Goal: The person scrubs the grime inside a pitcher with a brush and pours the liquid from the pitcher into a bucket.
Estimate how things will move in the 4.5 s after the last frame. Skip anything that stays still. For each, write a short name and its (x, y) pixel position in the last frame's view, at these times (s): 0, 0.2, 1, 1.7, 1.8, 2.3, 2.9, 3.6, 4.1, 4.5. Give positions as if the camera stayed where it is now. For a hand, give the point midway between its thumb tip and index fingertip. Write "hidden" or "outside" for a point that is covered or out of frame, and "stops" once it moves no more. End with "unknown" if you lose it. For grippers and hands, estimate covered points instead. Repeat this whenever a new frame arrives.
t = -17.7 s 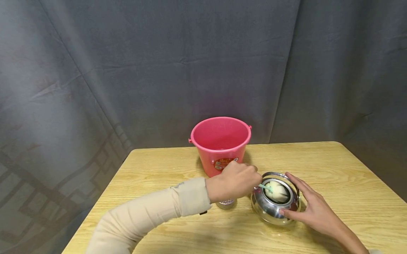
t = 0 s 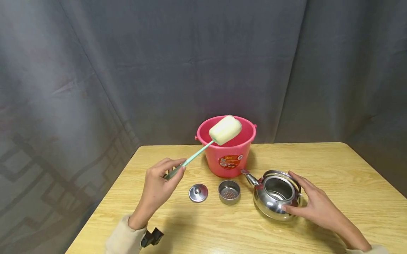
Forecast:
sponge brush with green handle: hidden (193, 146) (169, 142) (173, 156) (173, 156) (174, 162) (174, 167) stops

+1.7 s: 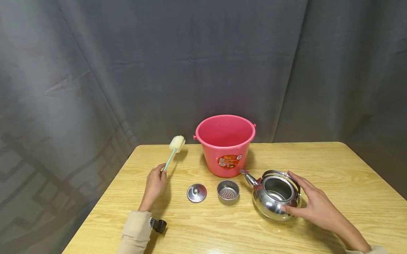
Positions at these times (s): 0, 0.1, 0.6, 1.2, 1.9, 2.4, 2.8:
sponge brush with green handle: (172, 156) (171, 156) (173, 163) (173, 168) stops
left hand: (166, 169) (166, 170) (167, 175) (165, 184) (163, 188) (165, 183) (189, 168)

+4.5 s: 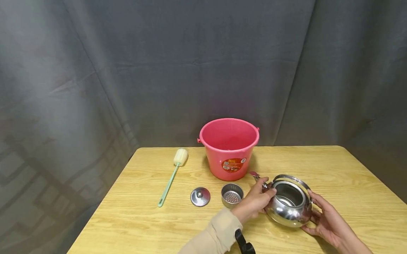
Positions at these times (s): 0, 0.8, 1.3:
stainless steel teapot pitcher: (288, 202) (287, 191) (284, 185)
left hand: (278, 184) (274, 175) (269, 173)
right hand: (314, 194) (317, 183) (311, 177)

